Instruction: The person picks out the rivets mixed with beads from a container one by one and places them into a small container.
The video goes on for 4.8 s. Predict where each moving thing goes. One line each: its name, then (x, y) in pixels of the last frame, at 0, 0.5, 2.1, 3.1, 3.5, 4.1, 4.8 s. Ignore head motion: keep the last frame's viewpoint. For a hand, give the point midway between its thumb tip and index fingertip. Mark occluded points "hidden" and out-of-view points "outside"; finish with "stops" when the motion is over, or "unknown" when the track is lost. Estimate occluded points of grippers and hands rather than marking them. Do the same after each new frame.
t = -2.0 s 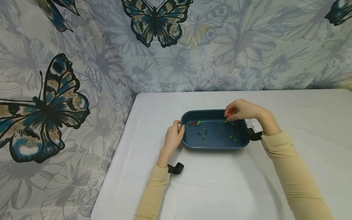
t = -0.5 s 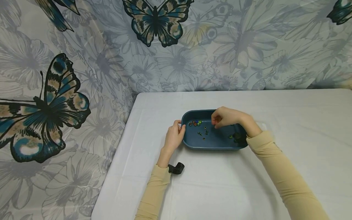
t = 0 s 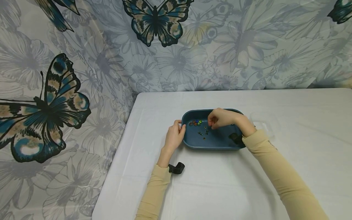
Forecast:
small dark metal rivet: (207, 133) (207, 133) hidden hidden (208, 134) (209, 132) (217, 128)
right hand: (217, 128) (215, 129) (211, 134) (213, 135) (213, 134) (214, 131) (221, 126)

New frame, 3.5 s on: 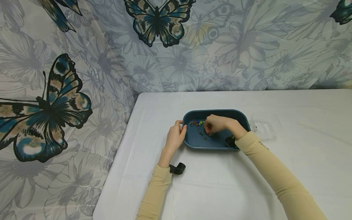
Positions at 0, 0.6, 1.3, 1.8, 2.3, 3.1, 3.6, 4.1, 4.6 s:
small dark metal rivet: (209, 134) (210, 133) (218, 129) (223, 127) (228, 125) (236, 121) (241, 120) (247, 119) (254, 119)
right hand: (214, 135) (215, 132) (222, 127) (228, 125) (233, 124) (243, 122) (248, 121) (254, 121) (261, 121)

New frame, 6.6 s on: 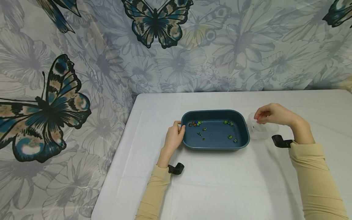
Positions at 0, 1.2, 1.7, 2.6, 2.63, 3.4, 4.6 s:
right hand: (262, 121) (237, 118) (228, 121) (216, 127) (215, 127) (211, 129) (211, 131)

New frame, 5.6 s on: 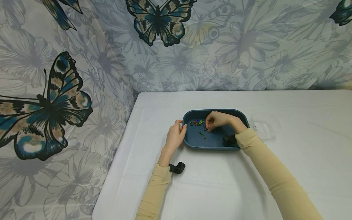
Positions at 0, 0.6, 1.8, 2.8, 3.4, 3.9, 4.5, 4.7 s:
small dark metal rivet: (207, 130) (210, 128) (221, 124) (234, 120) (243, 119) (249, 118) (255, 119) (257, 120)
right hand: (213, 130) (216, 128) (226, 123) (240, 120) (249, 119) (256, 119) (262, 120) (264, 120)

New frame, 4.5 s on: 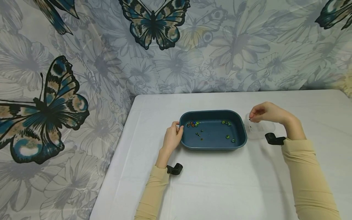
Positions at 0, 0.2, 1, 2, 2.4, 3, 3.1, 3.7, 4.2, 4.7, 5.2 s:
right hand: (257, 120) (258, 120) (262, 121) (256, 117) (250, 117) (238, 117) (236, 117) (226, 120) (219, 123) (214, 126) (210, 129)

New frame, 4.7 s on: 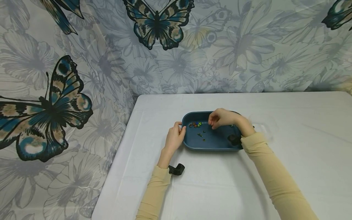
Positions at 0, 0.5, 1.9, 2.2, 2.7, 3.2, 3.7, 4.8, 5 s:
right hand: (216, 126) (212, 130) (209, 133) (209, 134) (208, 134) (209, 135) (209, 134) (215, 130) (216, 129)

